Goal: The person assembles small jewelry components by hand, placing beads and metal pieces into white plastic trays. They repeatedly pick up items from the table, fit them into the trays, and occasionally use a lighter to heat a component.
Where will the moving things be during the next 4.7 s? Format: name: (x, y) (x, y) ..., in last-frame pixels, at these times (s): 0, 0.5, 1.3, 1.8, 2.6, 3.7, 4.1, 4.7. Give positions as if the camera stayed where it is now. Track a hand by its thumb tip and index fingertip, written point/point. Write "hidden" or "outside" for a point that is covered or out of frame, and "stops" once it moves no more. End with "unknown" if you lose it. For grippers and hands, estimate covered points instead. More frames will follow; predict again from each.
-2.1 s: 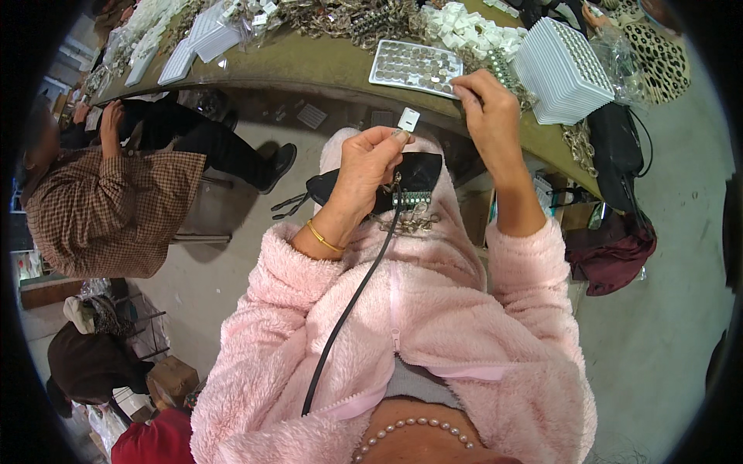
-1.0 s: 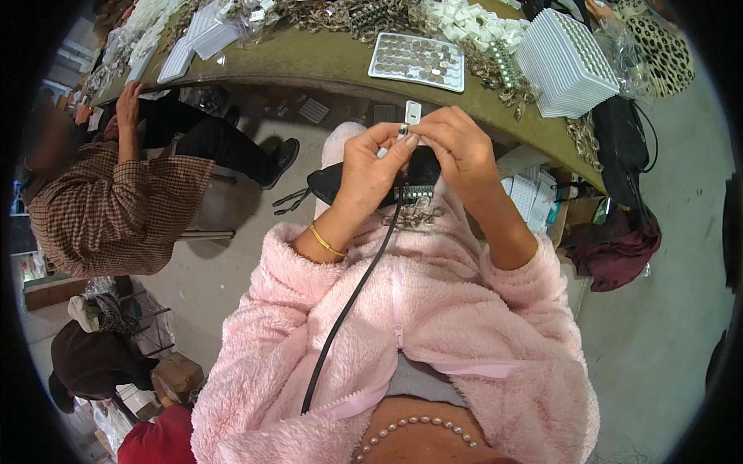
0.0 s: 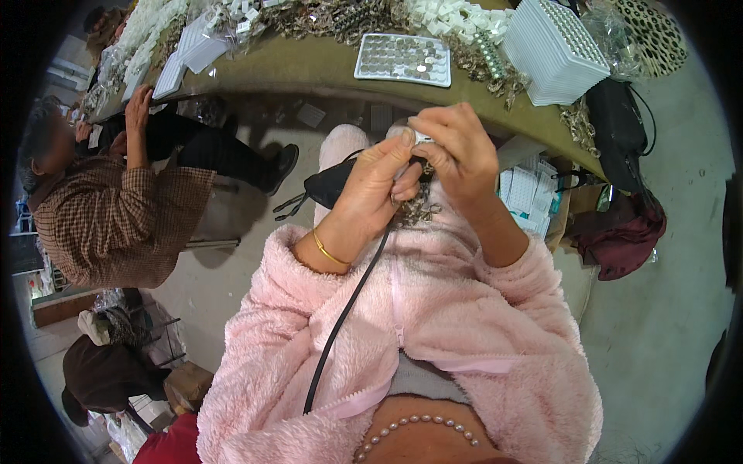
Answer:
white plastic battery case with light wire: (418, 138) (408, 138) (410, 137) (428, 145) (425, 143) outside hidden hidden
green circuit strip with bundled wires: (492, 63) (492, 63) (492, 63) (492, 63) (492, 63) (472, 59) (470, 59) (465, 57)
left hand: (402, 133)/(416, 150) (395, 135)/(406, 140) (400, 138)/(411, 140) (415, 139)/(430, 149) (416, 138)/(425, 148) outside outside (243, 8)/(237, 8)
right hand: (420, 145)/(418, 122) (414, 156)/(413, 129) (466, 116)/(467, 108) (447, 139)/(450, 134) (441, 141)/(445, 137) (481, 64)/(478, 38) stops

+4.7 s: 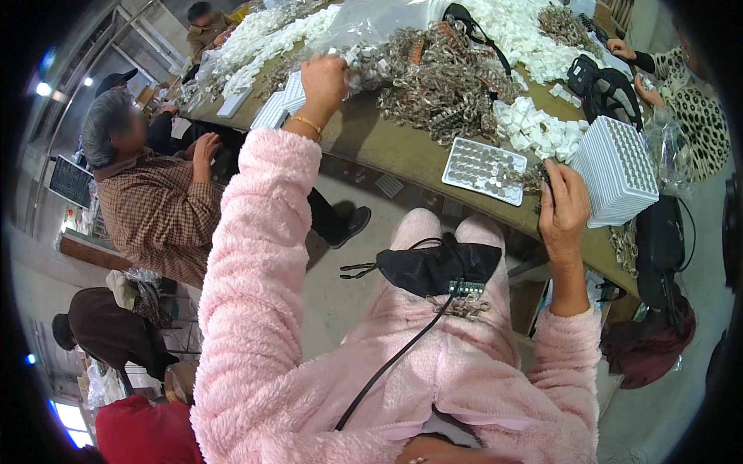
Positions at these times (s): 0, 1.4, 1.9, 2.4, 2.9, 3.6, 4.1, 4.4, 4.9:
green circuit strip with bundled wires: (536, 179) (535, 179) (533, 179) (537, 185) (535, 181) (476, 289) (452, 304) (464, 308) (476, 322)
white hinged plastic battery case: hidden hidden hidden hidden hidden hidden (439, 262) (445, 256) (457, 277)
left hand: (349, 74)/(343, 71) (389, 35)/(405, 26) (377, 20)/(375, 10) (439, 56)/(439, 49) (517, 108)/(522, 99) (485, 212)/(486, 181) (435, 225)/(453, 213) (446, 248)/(460, 229) (459, 293)/(473, 249)
right hand: (548, 185)/(550, 162) (544, 185)/(548, 162) (542, 186)/(548, 164) (545, 186)/(549, 163) (543, 186)/(547, 168) (477, 268)/(476, 245) (448, 285)/(444, 262) (464, 284)/(457, 262) (481, 303)/(478, 286)

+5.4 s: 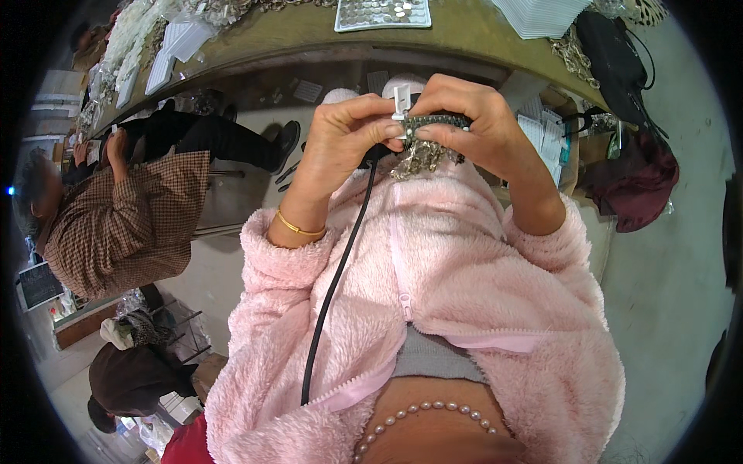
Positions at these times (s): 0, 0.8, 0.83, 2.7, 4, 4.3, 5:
green circuit strip with bundled wires: (427, 137) (425, 108) (429, 88) (469, 9) stops
white hinged plastic battery case: (402, 104) (386, 76) (373, 69) (385, 75) (379, 71) (380, 74) (377, 66)
left hand: (397, 129)/(404, 110) (385, 97)/(390, 89) (375, 88)/(381, 80) (397, 87)/(394, 68) (397, 82)/(393, 61) (397, 83)/(389, 60) (387, 71)/(395, 59)
right hand: (425, 136)/(418, 117) (425, 97)/(428, 84) (431, 79)/(438, 65) (419, 87)/(424, 82) stops

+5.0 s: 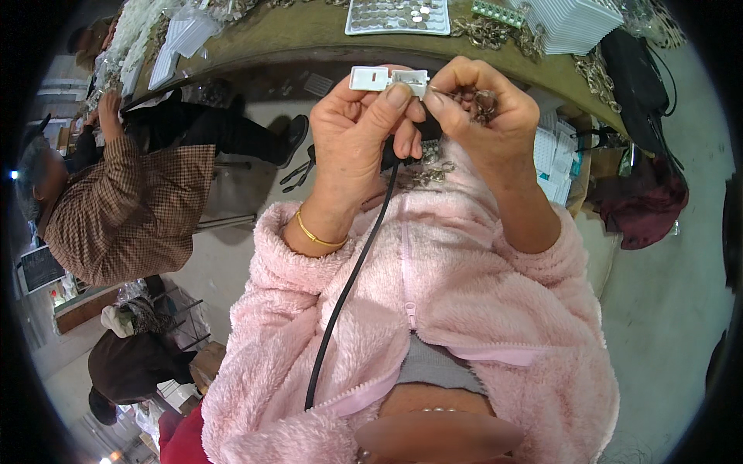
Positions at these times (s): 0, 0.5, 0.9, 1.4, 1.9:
white hinged plastic battery case: (389, 80) (389, 81) (392, 82) (415, 103) (392, 81)
left hand: (399, 87)/(408, 72) (400, 89)/(408, 72) (410, 97)/(415, 78) (416, 108)/(419, 84) (398, 89)/(415, 75)
right hand: (434, 101)/(436, 95) (429, 101)/(434, 95) (439, 95)/(439, 93) (433, 96)/(435, 95) (450, 83)/(444, 83)

